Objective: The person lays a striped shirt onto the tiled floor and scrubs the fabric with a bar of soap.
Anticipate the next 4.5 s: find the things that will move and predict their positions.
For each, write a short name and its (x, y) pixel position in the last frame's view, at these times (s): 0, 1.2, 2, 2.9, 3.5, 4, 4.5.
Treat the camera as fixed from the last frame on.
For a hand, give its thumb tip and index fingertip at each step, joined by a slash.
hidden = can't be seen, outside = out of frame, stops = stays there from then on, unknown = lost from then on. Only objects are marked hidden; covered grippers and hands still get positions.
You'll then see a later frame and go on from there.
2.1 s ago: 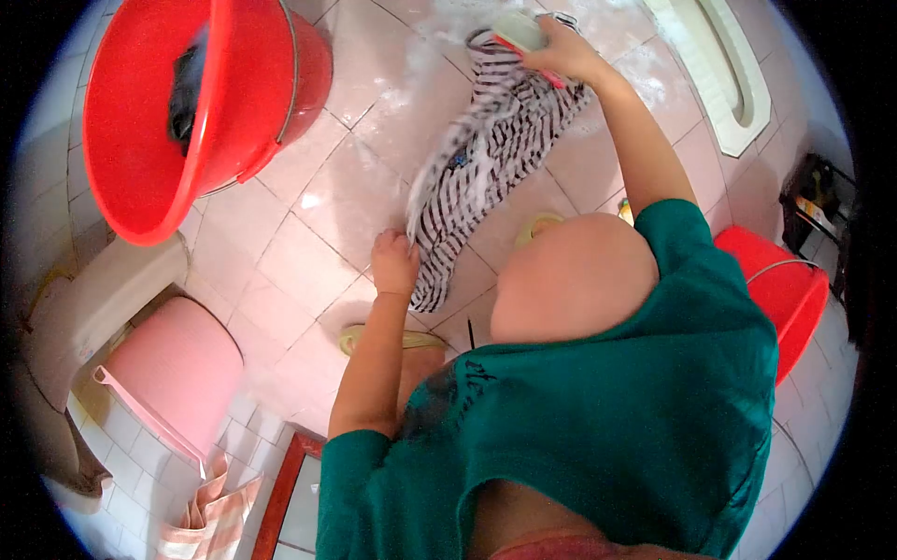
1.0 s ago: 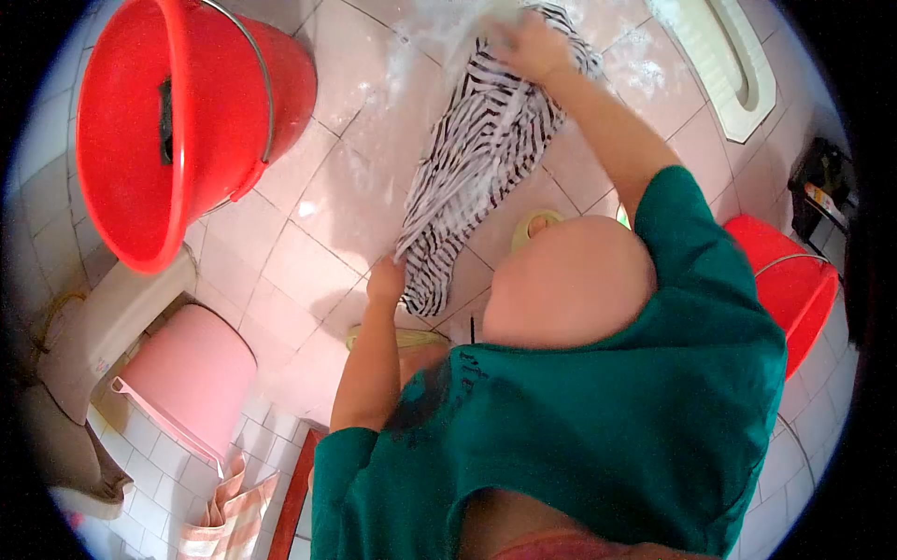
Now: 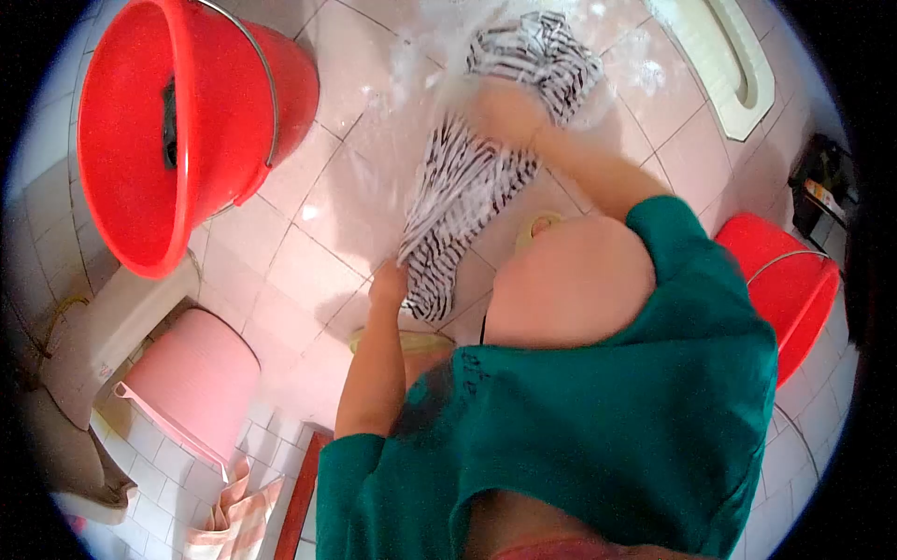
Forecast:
black-and-white striped shirt: (476, 162) (483, 154) (492, 138) (474, 159) (457, 129) (463, 139) (456, 161)
scrub brush with red bristles: (469, 98) (549, 21) (418, 195) (499, 39) (396, 170) (413, 200) (543, 62)
left hand: (407, 258)/(398, 263) (406, 257)/(397, 258) (405, 258)/(399, 260) (407, 242)/(403, 236) (399, 244)/(398, 249) (383, 243)/(382, 254) (384, 190)/(368, 195)
right hand: (480, 111)/(486, 98) (522, 53)/(528, 27) (442, 209)/(419, 189) (489, 53)/(504, 41) (418, 173)/(396, 162) (433, 199)/(418, 186) (534, 88)/(532, 53)

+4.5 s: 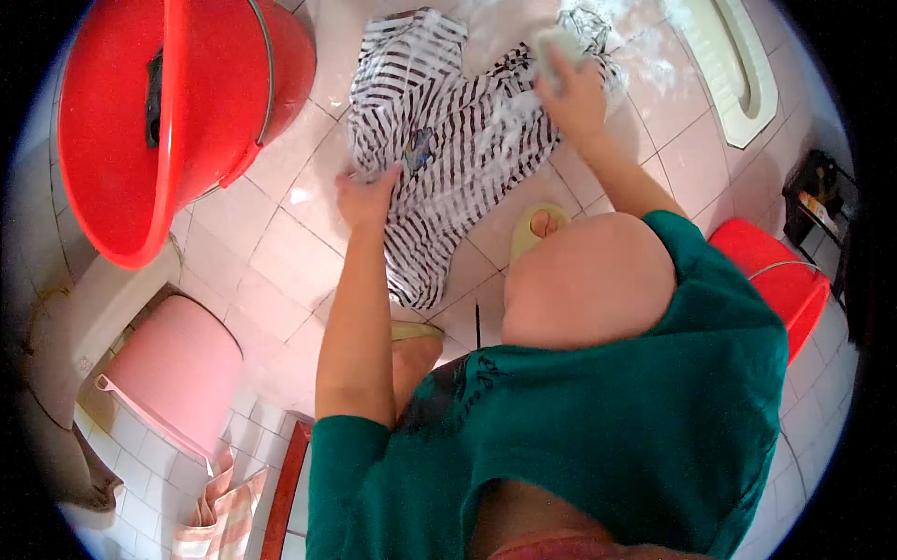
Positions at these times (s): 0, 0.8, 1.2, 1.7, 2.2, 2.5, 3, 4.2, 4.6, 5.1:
black-and-white striped shirt: (455, 147) (460, 152) (470, 120) (440, 149) (447, 111) (445, 105) (433, 110) (445, 92) (430, 104) (450, 82)
scrub brush with red bristles: (556, 53) (442, 100) (397, 174) (425, 106) (561, 28) (493, 154) (548, 46) (486, 12) (435, 75) (412, 132)
left hand: (379, 174)/(361, 179) (352, 222)/(346, 222) (369, 220)/(360, 215) (340, 193)/(336, 189) (379, 183)/(350, 167) (424, 202)/(422, 176) (418, 229)/(432, 221) (406, 241)/(398, 245) stops
right hand: (544, 78)/(545, 43) (464, 116)/(455, 101) (426, 159)/(419, 138) (453, 142)/(447, 116) (547, 42)/(565, 32) (488, 147)/(498, 135) (543, 16)/(505, 11) (472, 39)/(470, 16) (450, 105)/(443, 77) (444, 142)/(419, 127)

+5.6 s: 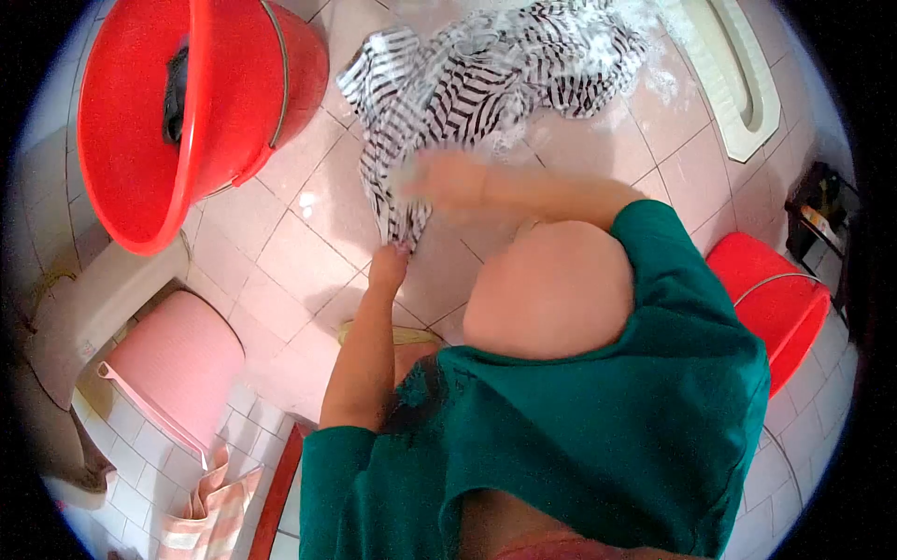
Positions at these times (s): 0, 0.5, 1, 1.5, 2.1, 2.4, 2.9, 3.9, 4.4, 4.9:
black-and-white striped shirt: (460, 98) (460, 96) (459, 95) (447, 101) (459, 117) (455, 122) (468, 100) stops
scrub brush with red bristles: (409, 178) (402, 203) (396, 214) (465, 30) (546, 75) (475, 105) (455, 154) (433, 200) (430, 220) (421, 209)
left hand: (406, 243)/(397, 250) (402, 243)/(397, 253) (402, 242)/(395, 252) (404, 236)/(400, 250) (418, 252)/(430, 221) (405, 267)/(423, 236) (401, 271)/(417, 237) stops
right hand: (433, 172)/(410, 160) (425, 199)/(403, 178) (415, 183)/(388, 163) (454, 51)/(486, 28) (521, 105)/(543, 79) (486, 124)/(481, 104) (477, 154)/(470, 136) (465, 179)/(458, 150) (458, 189)/(434, 172) (452, 178)/(442, 149)

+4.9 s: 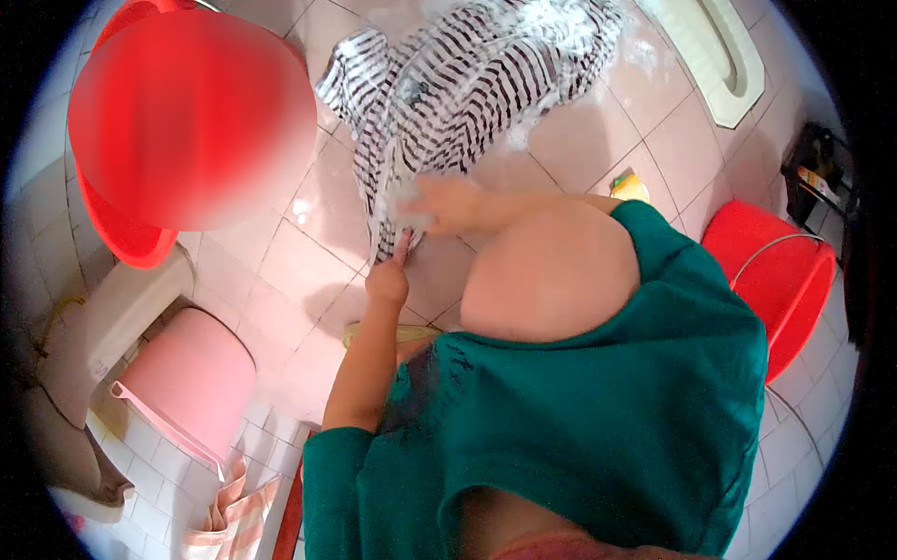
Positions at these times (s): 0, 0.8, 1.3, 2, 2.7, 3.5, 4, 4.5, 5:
black-and-white striped shirt: (448, 101) (441, 105) (442, 106) (451, 110) (462, 133) (457, 135) (452, 155) (453, 147) (444, 149)
scrub brush with red bristles: (408, 204) (544, 23) (564, 25) (592, 22) (590, 26) (588, 6) (529, 24) (467, 25) (430, 10)
left hand: (393, 268)/(405, 233) (393, 271)/(407, 232) (389, 272)/(402, 233) (342, 268)/(348, 243) (466, 246)/(471, 238) (383, 240)/(378, 244) (380, 286)/(376, 288) (395, 217)/(362, 212) (368, 215)/(361, 204)
right hand: (436, 171)/(423, 144) (516, 52)/(519, 29) (535, 49)/(539, 28) (582, 34)/(588, 13) (576, 29)/(584, 9) (573, 13)/outside (516, 60)/(513, 30) (469, 41)/(494, 14) (414, 19)/outside

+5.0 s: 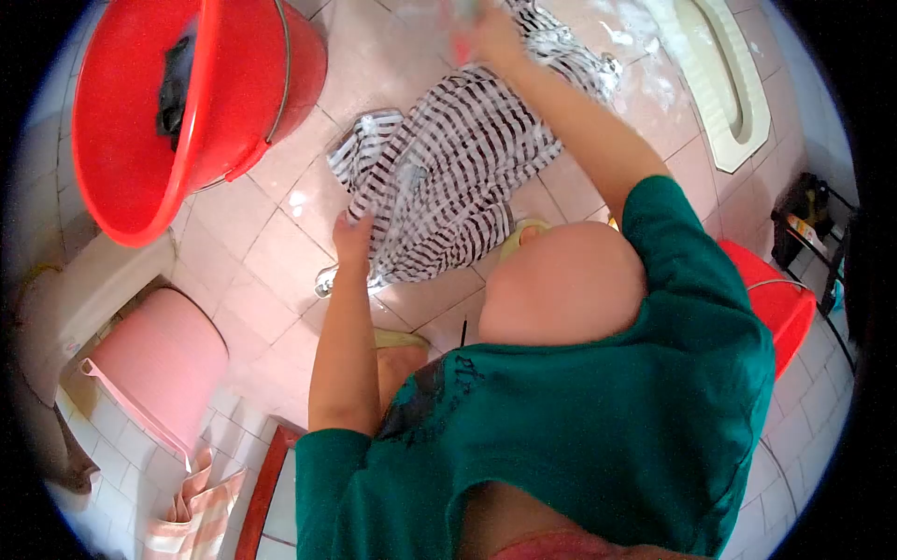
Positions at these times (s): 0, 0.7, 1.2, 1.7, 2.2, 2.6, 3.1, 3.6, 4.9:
black-and-white striped shirt: (451, 161) (476, 150) (473, 146) (476, 152) (456, 154) (446, 155) (456, 144) (455, 141) (444, 147)
scrub brush with red bristles: (465, 21) (404, 194) (400, 171) (428, 131) (520, 24) (489, 126) (447, 200) (432, 216) (515, 46)
left hand: (367, 218)/(361, 205) (377, 246)/(368, 234) (368, 239)/(362, 230) (364, 222)/(354, 219) (383, 215)/(346, 198) (385, 262)/(380, 241) (376, 262)/(368, 242) (374, 256)/(364, 240) (371, 270)/(372, 253)
right hand: (449, 27)/(457, 9) (421, 173)/(418, 153) (429, 156)/(427, 137) (433, 129)/(454, 95) (511, 22)/outside (510, 151)/(496, 126) (484, 179)/(483, 161) (461, 194)/(453, 176) (505, 74)/(506, 53)

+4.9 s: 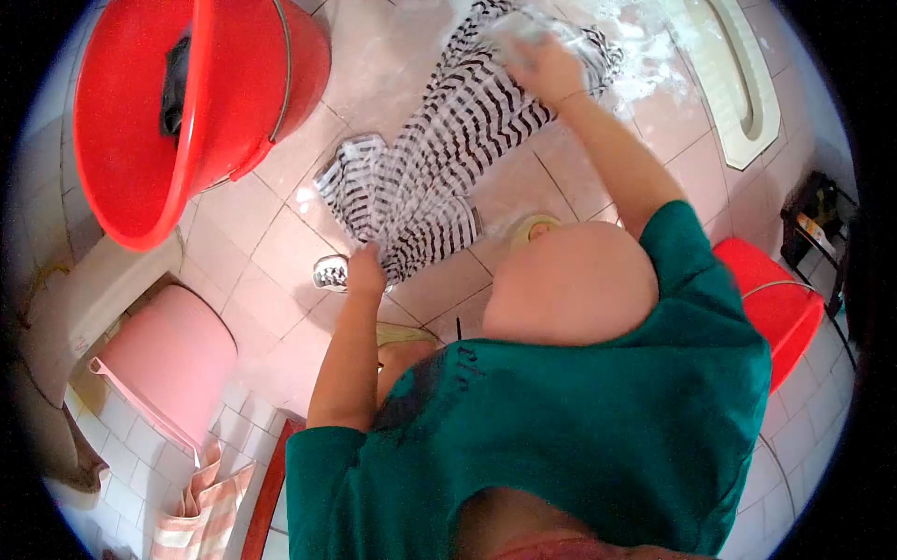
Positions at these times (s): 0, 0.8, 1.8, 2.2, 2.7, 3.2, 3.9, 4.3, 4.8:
black-and-white striped shirt: (446, 143) (440, 153) (448, 148) (442, 161) (441, 163) (437, 167) (458, 144) (457, 141) (436, 160)
scrub brush with red bristles: (514, 39) (447, 74) (493, 16) (536, 19) (525, 40) (428, 127) (416, 216) (564, 13) (510, 2)
left hand: (374, 267)/(375, 250) (376, 262)/(379, 252) (377, 258)/(379, 253) (378, 265)/(379, 252) (351, 226)/(343, 228) (394, 248)/(380, 244) (382, 280)/(372, 276) (383, 232)/(334, 195) (346, 225)/(326, 213)
right hand: (505, 69)/(506, 47) (440, 105)/(440, 80) (476, 46)/(484, 21) (507, 45)/(511, 22) (521, 55)/(516, 34) (435, 148)/(428, 122) (438, 206)/(423, 189) (547, 31)/(572, 15) outside

